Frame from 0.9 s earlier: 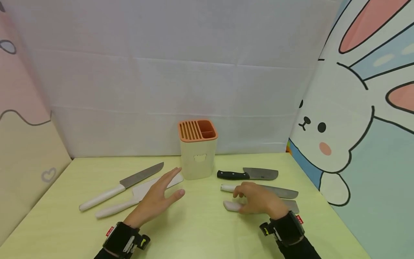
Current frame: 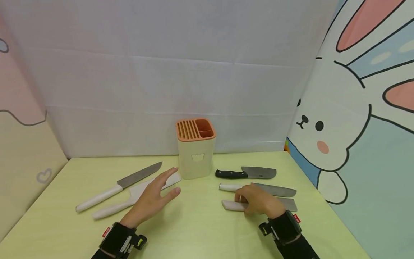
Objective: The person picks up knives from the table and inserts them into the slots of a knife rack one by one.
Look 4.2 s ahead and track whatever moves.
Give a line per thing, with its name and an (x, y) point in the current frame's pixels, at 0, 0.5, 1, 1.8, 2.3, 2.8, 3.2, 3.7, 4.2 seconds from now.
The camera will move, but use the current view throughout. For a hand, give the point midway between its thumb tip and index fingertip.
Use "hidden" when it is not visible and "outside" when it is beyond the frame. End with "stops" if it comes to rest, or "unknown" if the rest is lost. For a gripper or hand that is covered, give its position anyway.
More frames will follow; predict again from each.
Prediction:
knife with pale pinkish-white handle: (256, 206) (255, 206) (248, 198) (226, 178) (218, 172) (210, 170) (205, 174) (203, 176) (202, 176)
left hand: (177, 179) (177, 179) (178, 178) (181, 165) (180, 162) (180, 162) (181, 162) (183, 161) (197, 153)
right hand: (241, 207) (239, 206) (234, 196) (216, 171) (213, 163) (208, 161) (203, 164) stops

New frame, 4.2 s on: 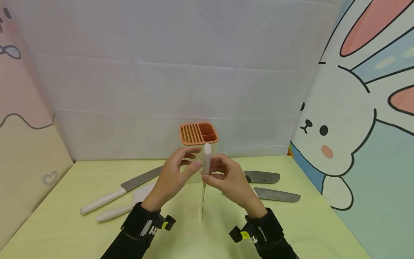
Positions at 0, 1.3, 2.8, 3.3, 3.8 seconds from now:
knife with pale pinkish-white handle: (204, 180) (206, 179) (204, 157) (208, 133) (208, 108)
left hand: (200, 156) (209, 155) (209, 127) (213, 97) (213, 69)
right hand: (203, 169) (204, 170) (230, 176) (234, 177) (235, 176)

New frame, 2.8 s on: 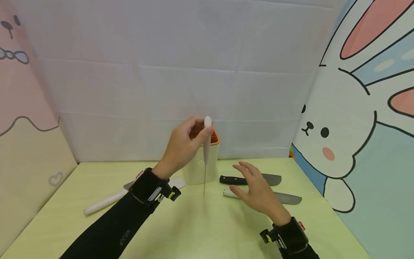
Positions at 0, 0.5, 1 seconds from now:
knife with pale pinkish-white handle: (206, 158) (210, 133) (210, 109)
left hand: (211, 128) (214, 99) (215, 71)

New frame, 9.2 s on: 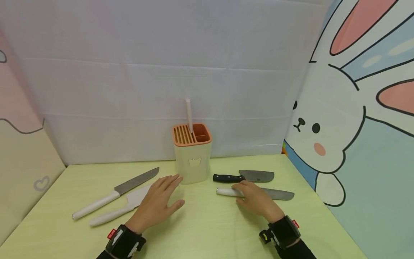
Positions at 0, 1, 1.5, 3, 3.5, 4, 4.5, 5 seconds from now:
knife with white metal-capped handle: (255, 194) (256, 194) (255, 196) (225, 168) (220, 166) (214, 167) (210, 170) (210, 170)
left hand: (182, 189) (183, 189) (182, 187) (181, 178) (180, 177) (180, 178) (180, 177) (180, 172)
right hand: (234, 194) (238, 194) (236, 194) (214, 161) (214, 155) (212, 156) stops

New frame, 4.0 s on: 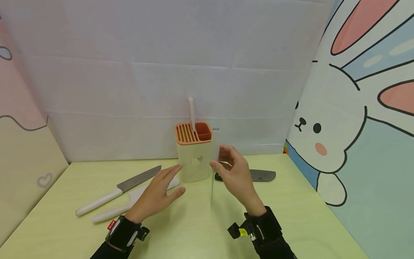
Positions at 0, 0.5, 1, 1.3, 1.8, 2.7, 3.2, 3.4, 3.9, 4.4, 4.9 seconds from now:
knife with white metal-capped handle: (214, 166) (211, 169) (210, 169) (210, 170) (210, 169) (208, 169) (209, 169) (209, 168) (210, 166) (206, 160) (200, 145)
left hand: (182, 178) (181, 177) (182, 172) (187, 164) (201, 145) (214, 135) (216, 138) (216, 137) (217, 135) (211, 127) (205, 111)
right hand: (212, 156) (211, 156) (209, 156) (209, 156) (209, 157) (208, 156) (208, 156) (209, 155) (210, 154) (215, 157) (222, 164)

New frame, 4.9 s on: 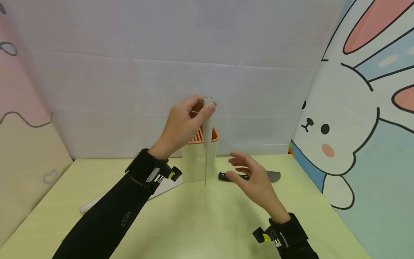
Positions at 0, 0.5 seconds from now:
knife with white metal-capped handle: (207, 145) (204, 121)
left hand: (212, 109) (210, 83)
right hand: (228, 164) (238, 164)

